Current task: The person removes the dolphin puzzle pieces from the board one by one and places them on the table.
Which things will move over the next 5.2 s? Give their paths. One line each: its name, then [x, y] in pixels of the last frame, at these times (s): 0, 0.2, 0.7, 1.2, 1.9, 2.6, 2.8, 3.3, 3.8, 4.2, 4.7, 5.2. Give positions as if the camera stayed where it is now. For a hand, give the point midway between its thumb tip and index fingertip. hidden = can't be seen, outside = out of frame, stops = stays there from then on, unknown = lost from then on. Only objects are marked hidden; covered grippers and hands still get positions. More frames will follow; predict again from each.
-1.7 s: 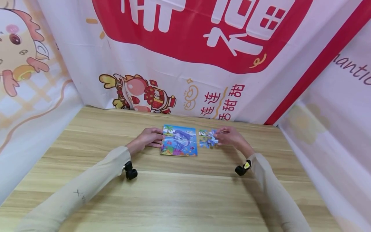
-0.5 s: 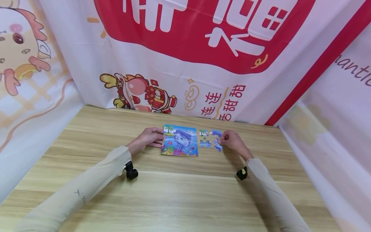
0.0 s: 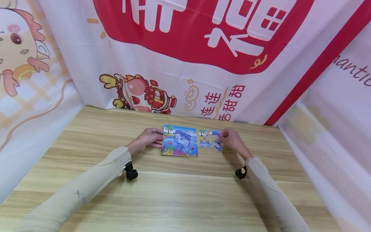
blue dolphin tail puzzle piece: [192, 140] [192, 140] [192, 140] [191, 140] [191, 140] [191, 139] [192, 139] [192, 139] [205, 134] [220, 137] [230, 141] [230, 146]
right hand: [216, 139] [212, 136] [198, 134] [186, 140] [186, 140] [187, 139] [187, 141] [189, 139] [202, 130] [216, 134] [229, 139] [230, 144]

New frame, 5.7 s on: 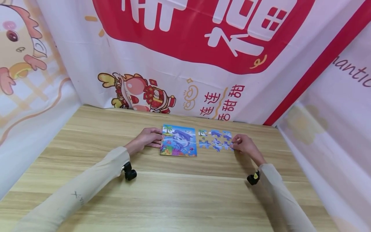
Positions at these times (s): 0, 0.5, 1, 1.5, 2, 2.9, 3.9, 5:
green and yellow coral corner puzzle piece: [166, 150] [166, 150] [166, 150] [166, 150] [166, 149] [166, 149] [168, 144] [201, 151]
right hand: [228, 144] [229, 144] [222, 139] [196, 140] [165, 143] [166, 141] [170, 139] [200, 145]

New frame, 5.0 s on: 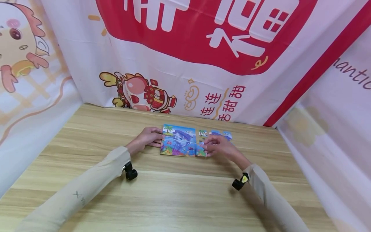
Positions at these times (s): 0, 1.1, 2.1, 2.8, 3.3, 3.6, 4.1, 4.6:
pink coral edge puzzle piece: [178, 151] [178, 151] [178, 151] [177, 151] [177, 151] [178, 147] [182, 146] [189, 146]
right hand: [201, 145] [206, 150] [186, 144] [174, 149] [175, 148] [176, 147] [177, 144] [186, 143]

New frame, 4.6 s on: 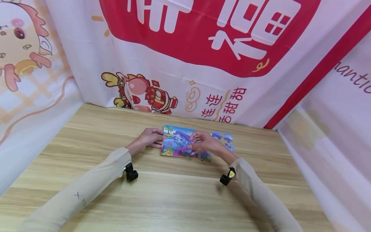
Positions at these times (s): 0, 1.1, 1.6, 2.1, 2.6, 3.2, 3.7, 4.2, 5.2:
pink coral edge puzzle piece: [190, 148] [216, 154] [220, 158] stops
right hand: [187, 144] [216, 152] [221, 157] [221, 156] [217, 151] [189, 146] [187, 149] stops

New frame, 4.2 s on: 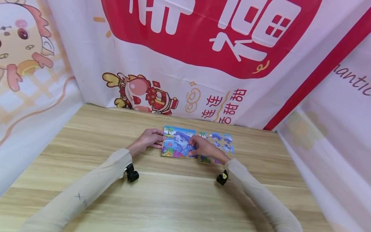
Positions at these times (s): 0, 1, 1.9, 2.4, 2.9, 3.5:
blue corner puzzle piece with red fish: [191, 153] [191, 152] [191, 150] [202, 148] [222, 151] [235, 161]
right hand: [186, 149] [187, 150] [186, 145] [200, 142] [219, 145] [232, 156]

